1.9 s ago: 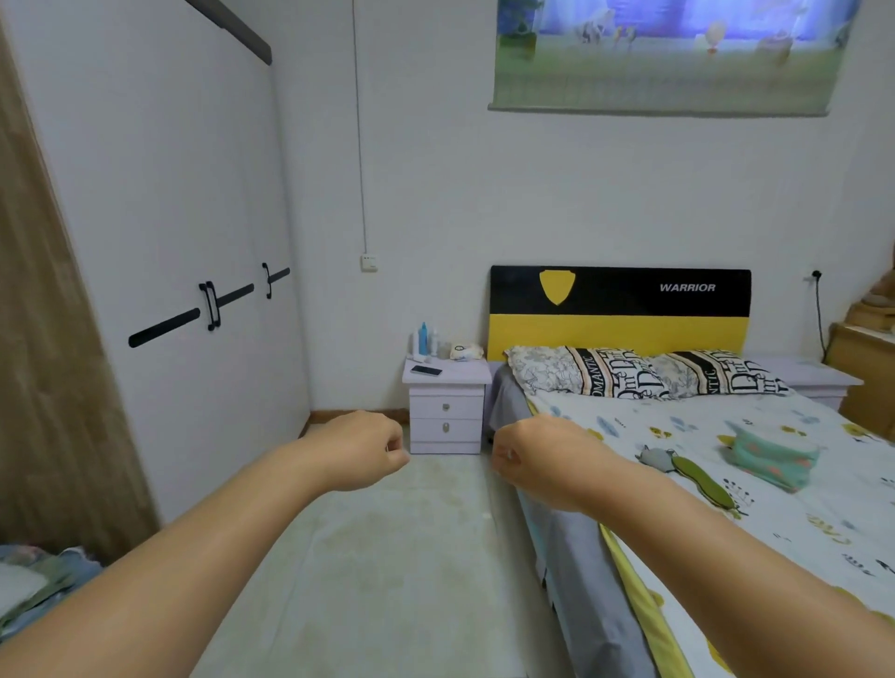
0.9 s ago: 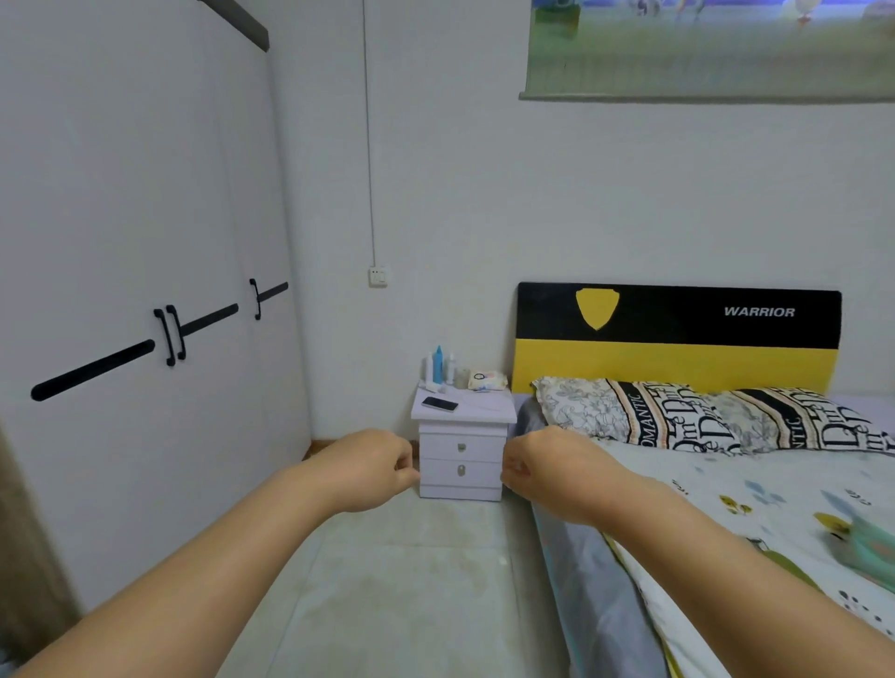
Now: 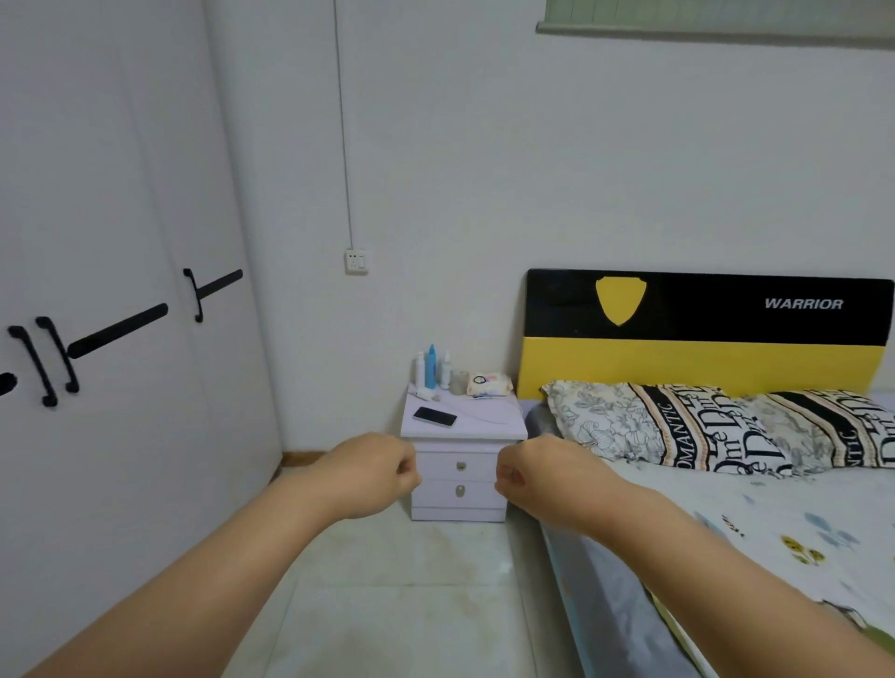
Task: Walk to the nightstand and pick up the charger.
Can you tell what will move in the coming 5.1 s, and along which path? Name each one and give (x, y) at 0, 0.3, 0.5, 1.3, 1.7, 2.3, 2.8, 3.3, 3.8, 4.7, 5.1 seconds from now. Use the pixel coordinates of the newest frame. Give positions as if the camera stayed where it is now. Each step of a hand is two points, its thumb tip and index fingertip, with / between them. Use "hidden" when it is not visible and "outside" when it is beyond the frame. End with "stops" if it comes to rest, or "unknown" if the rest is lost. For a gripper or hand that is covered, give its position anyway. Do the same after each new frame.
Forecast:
white charger adapter: hidden (426, 394) (426, 394) (426, 394) (426, 394) (426, 394) (426, 394) (426, 394) (426, 394) (421, 385) (412, 342)
white charging cable: hidden hidden hidden (469, 407) (469, 407) (469, 407) (469, 407) (469, 407) (469, 407) (469, 407) (429, 373)
left hand: (418, 470)/(405, 481) (439, 402)/(430, 411) (452, 383)/(448, 389) (420, 329)/(420, 332) (422, 320)/(421, 324) (434, 305)/(432, 309) (419, 309)/(418, 314) (411, 338)/(410, 343) (407, 374)/(408, 377) (407, 380)/(407, 382) (410, 349)/(412, 345)
right hand: (501, 468)/(513, 480) (504, 405)/(506, 409) (506, 384)/(503, 386) (455, 329)/(454, 330) (451, 314)/(450, 316) (457, 305)/(457, 310) (439, 306)/(440, 312) (432, 341)/(433, 346) (426, 375)/(426, 377) (416, 385)/(425, 381) (405, 339)/(412, 343)

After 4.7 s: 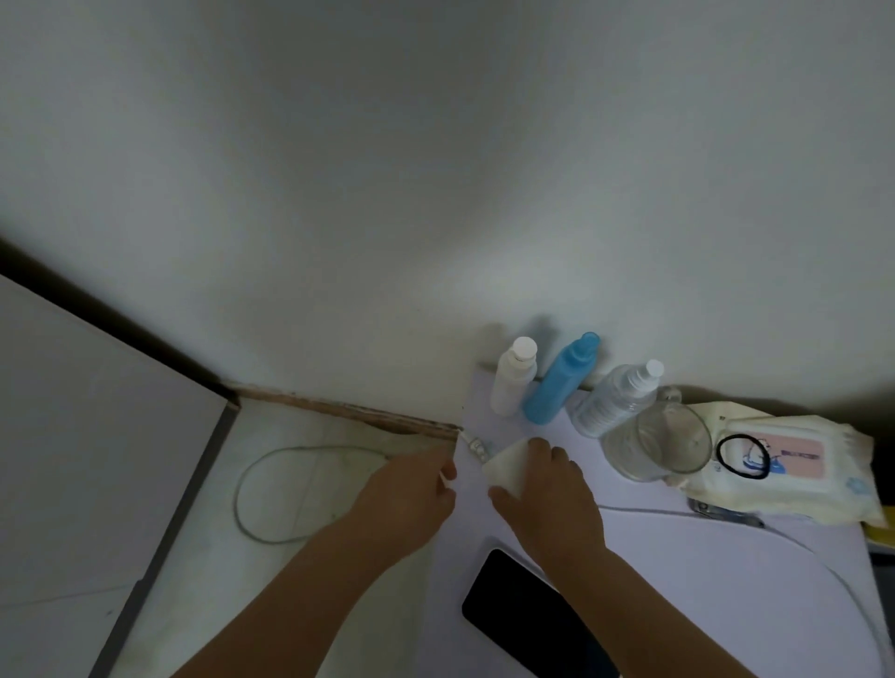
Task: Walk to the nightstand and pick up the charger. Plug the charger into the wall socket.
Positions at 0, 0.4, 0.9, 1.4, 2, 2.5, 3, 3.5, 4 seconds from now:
white charger adapter: (509, 466) (486, 436) hidden hidden hidden hidden hidden hidden hidden
white charging cable: (797, 545) (558, 619) (366, 629) outside outside outside outside outside outside
left hand: (451, 475)/(456, 462) (466, 496)/(485, 459) unknown
right hand: (488, 479)/(524, 443) (429, 460)/(488, 421) unknown

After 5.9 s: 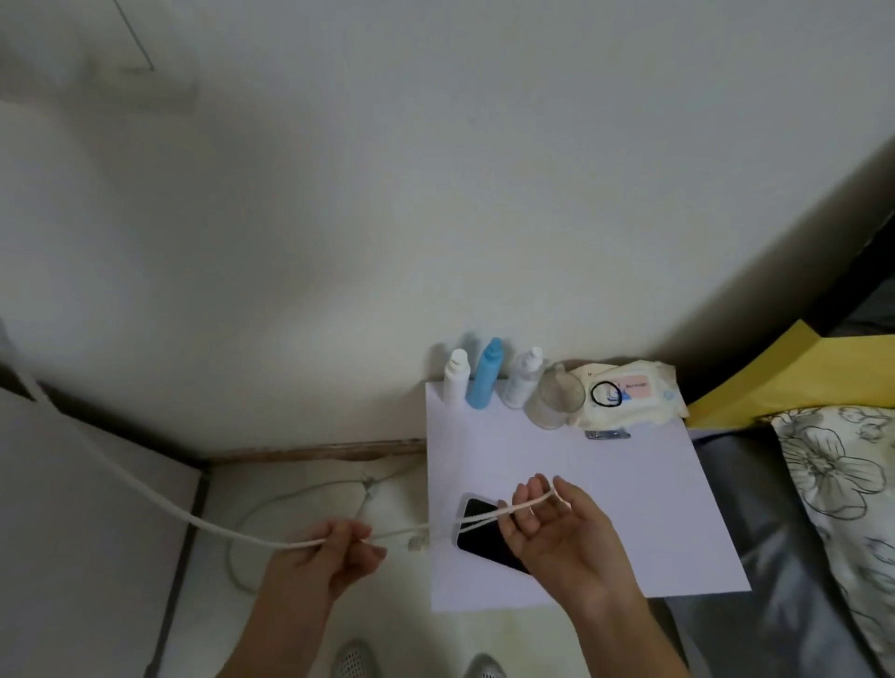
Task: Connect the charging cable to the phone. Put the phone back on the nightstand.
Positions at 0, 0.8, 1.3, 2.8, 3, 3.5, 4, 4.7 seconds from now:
white charging cable: (385, 534) (454, 519) (528, 620) (552, 576) (557, 566) (552, 565) (546, 607) (485, 594)
black smartphone: (489, 535) (489, 535) (489, 535) (486, 493) (486, 483) (482, 482) (469, 494) (500, 507)
left hand: (340, 526)/(367, 541) (245, 470)/(257, 484) (517, 494)/(527, 505) (474, 461)/(485, 466) (470, 453)/(484, 459) (475, 442)/(482, 447) (475, 443)/(480, 446) (506, 421)/(511, 412)
right hand: (545, 481)/(537, 481) (691, 502)/(681, 513) (606, 534)/(590, 535) (573, 483)/(575, 491) (575, 472)/(584, 484) (573, 470)/(577, 483) (553, 499)/(546, 432) (561, 486)/(538, 510)

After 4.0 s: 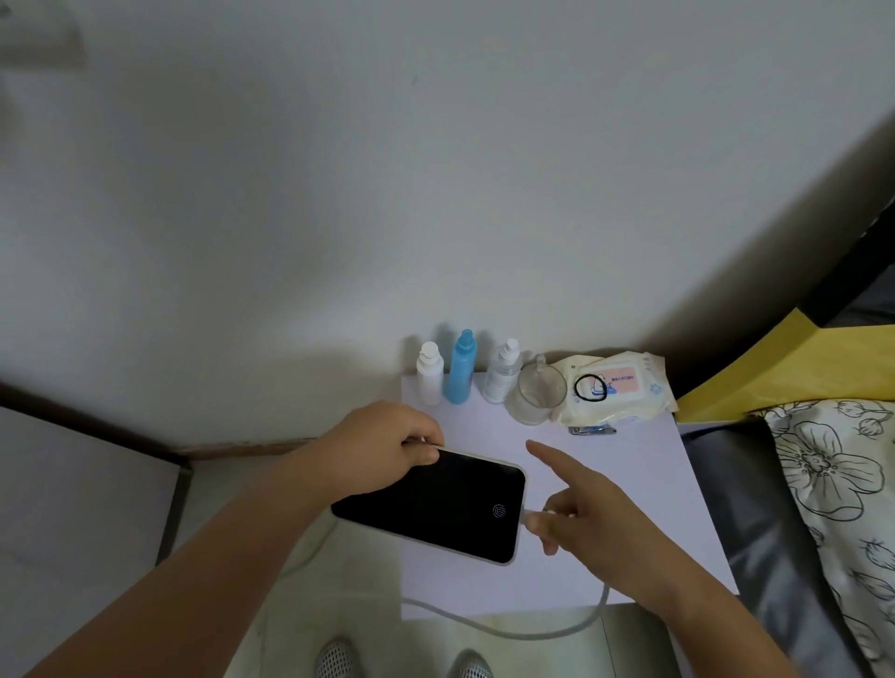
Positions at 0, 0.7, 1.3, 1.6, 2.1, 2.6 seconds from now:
white charging cable: (503, 633) (436, 620) (293, 556) (293, 555) (464, 600) (473, 595)
black smartphone: (432, 502) (463, 517) (481, 485) (477, 496) (464, 507) (471, 504)
left hand: (435, 448)/(441, 451) (465, 426)/(473, 414) (446, 473)/(458, 433) (448, 480)/(460, 443) (429, 488)/(446, 459) (436, 486)/(453, 469)
right hand: (517, 511)/(512, 435) (525, 497)/(499, 524) (506, 542)/(484, 540) (513, 522)/(494, 485) (504, 528)/(485, 496) (506, 517)/(491, 490)

